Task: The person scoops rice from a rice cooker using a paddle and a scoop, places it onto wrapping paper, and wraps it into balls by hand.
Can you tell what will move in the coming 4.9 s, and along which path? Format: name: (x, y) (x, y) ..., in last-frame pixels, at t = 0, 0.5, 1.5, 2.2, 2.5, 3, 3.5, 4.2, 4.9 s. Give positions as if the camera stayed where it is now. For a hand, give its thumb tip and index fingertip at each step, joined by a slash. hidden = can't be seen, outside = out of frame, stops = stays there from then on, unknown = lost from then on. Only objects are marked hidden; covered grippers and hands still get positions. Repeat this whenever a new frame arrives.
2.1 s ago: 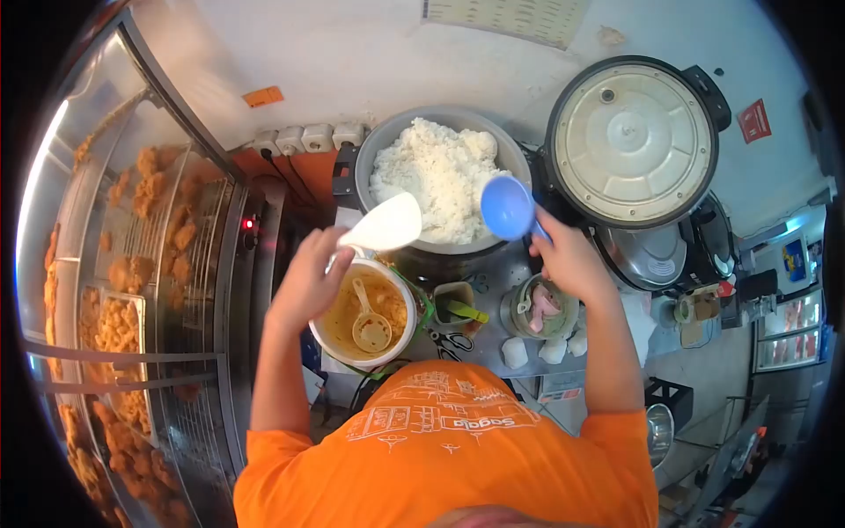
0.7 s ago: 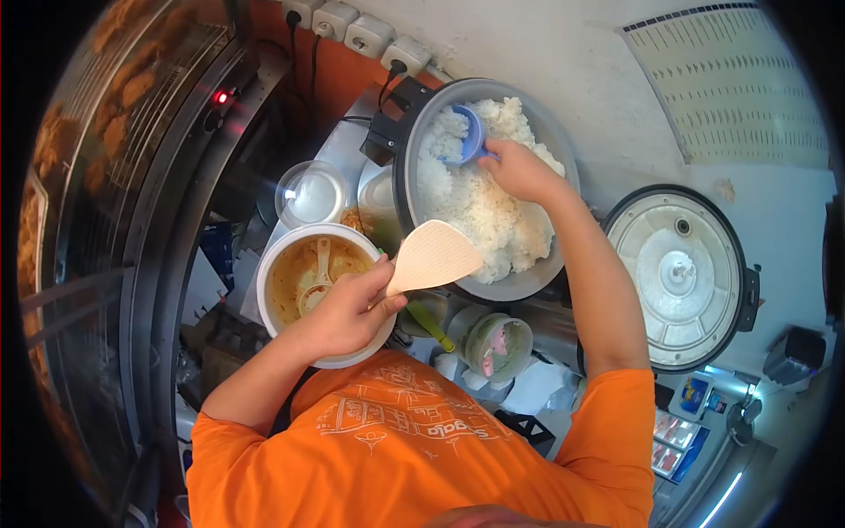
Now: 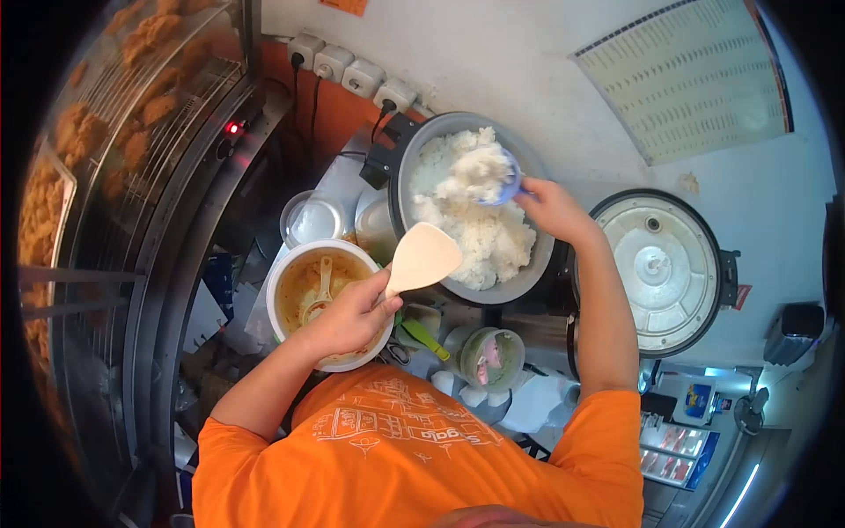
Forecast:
white rice paddle: (421, 260) (436, 297) (431, 291) (427, 261) (465, 214) (501, 213) (501, 212) (526, 190) (436, 192)
blue plastic scoop: (502, 178) (480, 191) (446, 170) (475, 178) (522, 202) (533, 219) (537, 226) (527, 221) (579, 413)
rice ball: hidden hidden hidden (461, 171) (511, 186) (531, 197) (539, 213) (531, 215) (586, 410)
left hand: (399, 303)/(406, 279) (404, 325)/(389, 319) (398, 318)/(403, 302) (399, 297)/(399, 284) (443, 247)/(414, 249) (498, 238)/(467, 244) (494, 247)/(451, 253) (523, 212)/(485, 218) (530, 410)/(542, 413)
right hand: (517, 198)/(507, 179) (511, 219)/(502, 185) (463, 182)/(456, 169) (479, 211)/(469, 214) (505, 236)/(496, 219) (520, 260)/(532, 231) (527, 267)/(521, 248) (523, 264)/(517, 248) (576, 440)/(570, 428)

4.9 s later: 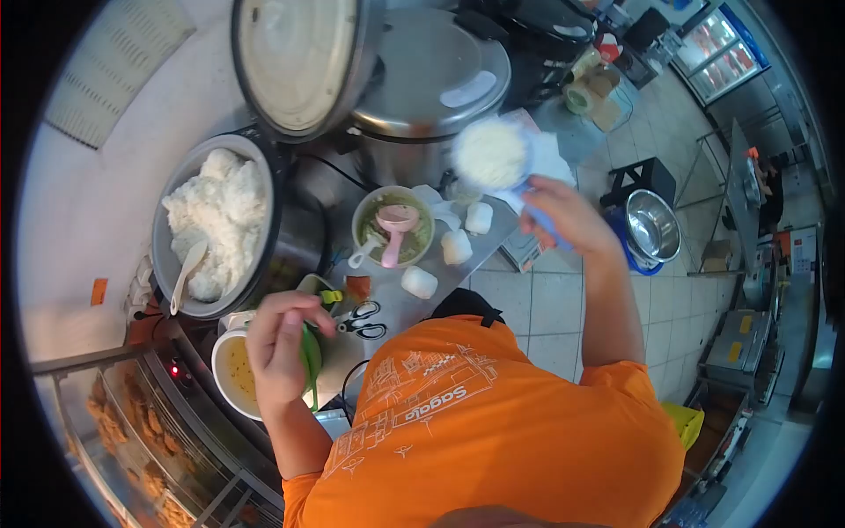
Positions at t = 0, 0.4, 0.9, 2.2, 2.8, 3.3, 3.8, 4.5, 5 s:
blue plastic scoop: (499, 160) (623, 92) (525, 174) (558, 123) stops
rice ball: (490, 153) (615, 88) hidden (525, 175) (525, 175) (525, 175) (525, 175) (532, 180) (522, 174)
left hand: (299, 319)/(313, 303) (521, 236)/(522, 227) (530, 221)/(527, 209) (542, 215)/(538, 204) (534, 204)/(528, 206) (534, 207)/(527, 204) (547, 208)/(542, 203) (525, 198)/(520, 207) (505, 192)/(494, 178)
right hand: (524, 194)/(509, 188) (626, 122)/(627, 109) (550, 194)/(542, 171) (565, 187)/(555, 180) (557, 175)/(554, 177) (555, 173)/(552, 174) (570, 175)/(566, 175) (536, 164)/(532, 159) (518, 151)/(507, 154)

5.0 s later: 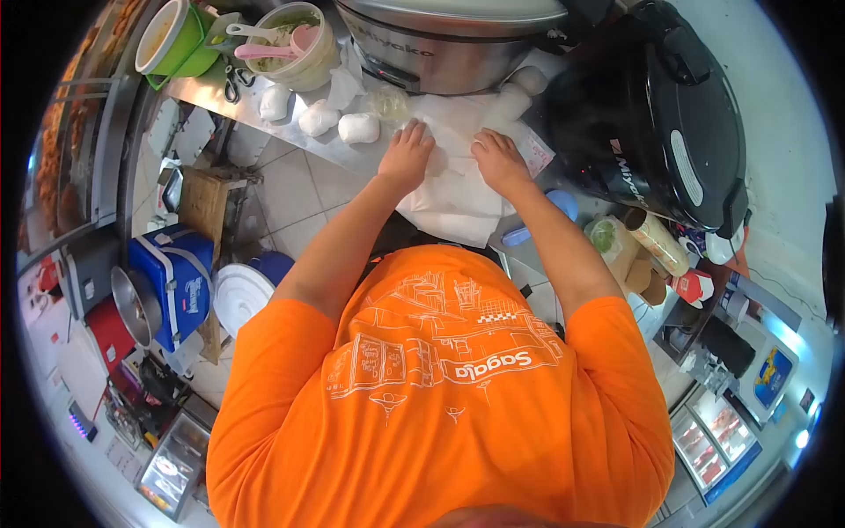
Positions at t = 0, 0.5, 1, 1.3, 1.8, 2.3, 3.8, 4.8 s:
blue plastic scoop: (557, 210) (557, 210) (557, 210) (557, 210) (557, 210) (557, 210) (557, 210) (589, 264)
rice ball: (450, 169) (453, 180) (447, 190) (449, 181) (450, 183) (470, 182) (334, 135) (326, 139)
white wrapping paper sheet: (450, 164) (454, 171) (449, 190) (449, 181) (450, 186) (469, 184) (335, 135) (326, 139)
left hand: (417, 155)/(428, 135) (413, 169)/(421, 165) (418, 210)/(424, 198) (421, 185)/(418, 174) (426, 196)/(428, 183) (473, 195)/(457, 185) (343, 151)/(323, 125) outside
right hand: (482, 156)/(472, 143) (489, 182)/(486, 177) (483, 209)/(476, 200) (473, 184)/(480, 172) (467, 216)/(474, 196) (467, 221)/(472, 207) (432, 175)/(450, 148) (564, 270)/(579, 283)

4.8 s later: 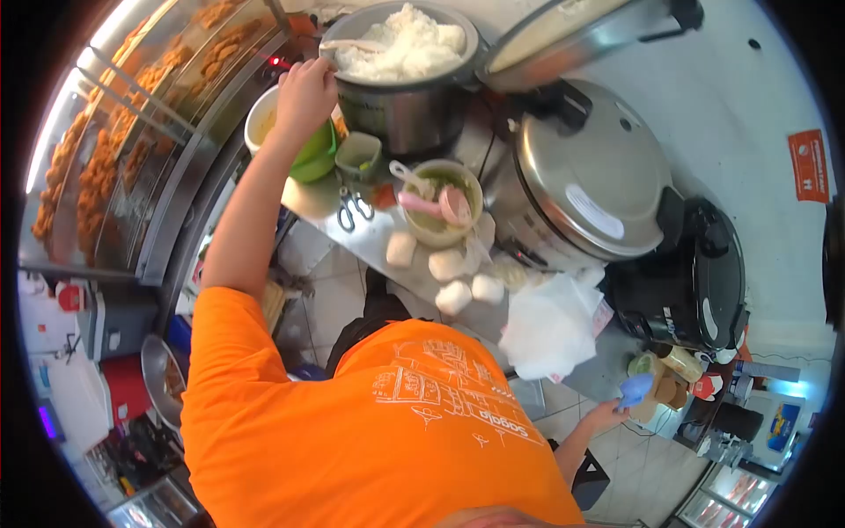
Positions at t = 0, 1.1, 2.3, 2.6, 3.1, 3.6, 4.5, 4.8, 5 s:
white rice paddle: (354, 46) (295, 34) (313, 56) (314, 55) (315, 57) (313, 55) (313, 49) (341, 18) (368, 12)
blue plastic scoop: (635, 389) (435, 18) (399, 25) (385, 7) (374, 56) (430, 32) (364, 44) (394, 10) (404, 25)
rice ball: hidden hidden hidden hidden hidden hidden (364, 56) (388, 11) (406, 13)
left hand: (329, 75)/(331, 71) (286, 60)/(291, 59) (301, 77)/(313, 81) (301, 76)/(312, 80) (301, 78)/(310, 82) (299, 74)/(314, 76) (300, 64)/(308, 72) (314, 31)/(314, 43) (343, 20)/(339, 40)
right hand: (618, 397)/(628, 404) (437, 23)/(450, 12) (416, 3)/(402, 8) outside (390, 48)/(390, 49) (438, 24)/(443, 26) (375, 35)/(373, 41) (374, 18)/(377, 25) (379, 31)/(388, 34)

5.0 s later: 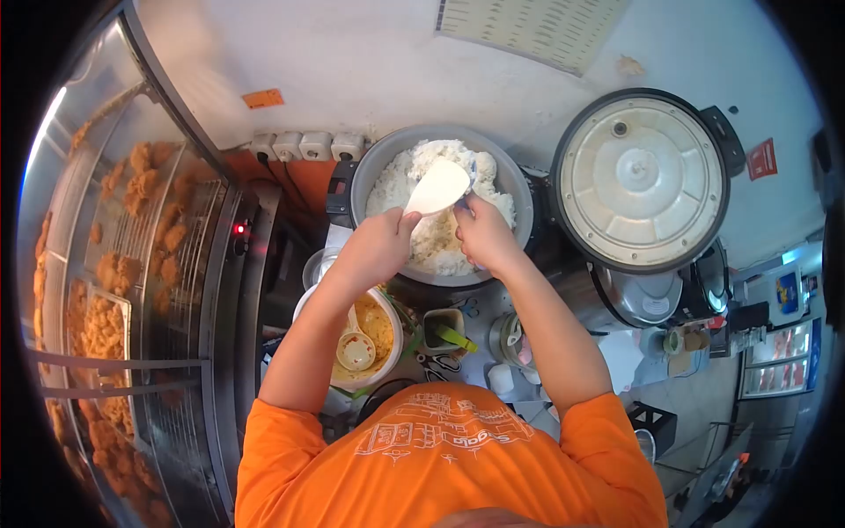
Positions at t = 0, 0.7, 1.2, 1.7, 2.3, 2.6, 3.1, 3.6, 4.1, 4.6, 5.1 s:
white rice paddle: (436, 189) (463, 168) (507, 214) (559, 274) hidden hidden hidden hidden hidden hidden hidden
blue plastic scoop: (466, 189) (477, 183) (502, 225) (659, 362) (623, 357) (664, 350) stops
rice ball: (446, 161) (474, 169) (504, 217) (660, 357) (637, 362) (629, 364) (629, 364) (629, 364) (629, 364) (629, 364) (616, 363)
left hand: (413, 212)/(402, 232) (446, 190)/(430, 194) (386, 198)/(370, 184) (593, 417)/(592, 412) (589, 400)/(592, 384) (599, 401)/(602, 387) (600, 387)/(598, 386) (612, 392)/(610, 389) (605, 390)/(602, 387) (615, 394)/(619, 389) (601, 365)/(590, 371)
right hand: (456, 212)/(451, 205) (480, 214)/(478, 201) (513, 259)/(492, 247) (652, 380)/(645, 372) (616, 375)/(621, 358) (655, 361)/(668, 352) (622, 389)/(623, 374) (635, 380)/(635, 376) (638, 379)/(637, 376) (640, 370)/(638, 367) (622, 349)/(620, 346)

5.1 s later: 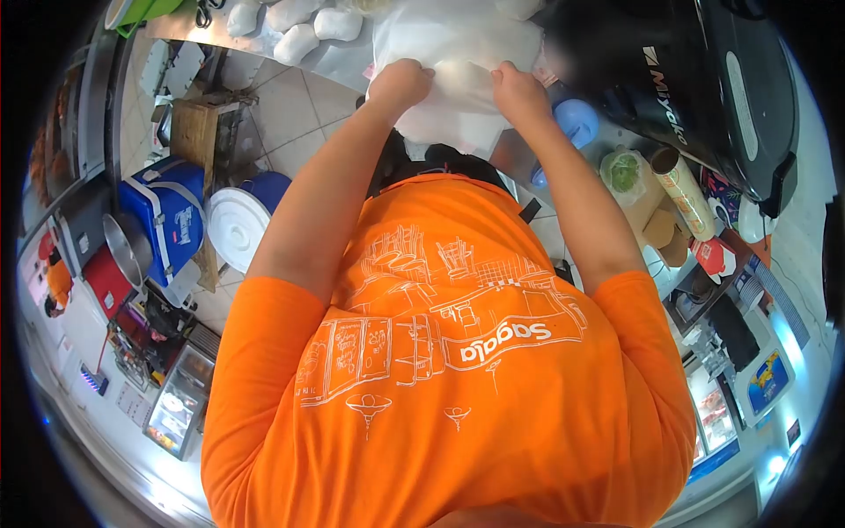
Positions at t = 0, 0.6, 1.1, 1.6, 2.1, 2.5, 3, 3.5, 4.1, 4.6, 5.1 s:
rice ball: (459, 79) (463, 66) (462, 68) (458, 79) (459, 87) (459, 89) (459, 78) (462, 90) (468, 85) (489, 81) (467, 73)
white wrapping paper sheet: (459, 66) (462, 62) (461, 57) (458, 70) (460, 88) (459, 89) (459, 78) (461, 89) (463, 88) (482, 84) (455, 76)
left hand: (432, 69)/(417, 75) (428, 53)/(432, 34) (415, 46)/(420, 34) (415, 71)/(419, 70) (422, 104)/(428, 100) (426, 113)/(432, 98) (425, 77)/(422, 57) (433, 80)/(428, 77) (434, 106)/(441, 81) (488, 91)/(464, 76) (439, 74)/(464, 59)
right hand: (494, 72)/(502, 74) (496, 52)/(493, 34) (501, 44)/(489, 34) (508, 46)/(497, 31) (493, 106)/(490, 103) (493, 113)/(490, 102) (485, 85)/(491, 62) (485, 99)/(490, 96) (475, 125)/(487, 95) (478, 130)/(489, 104) (484, 122)/(483, 69)

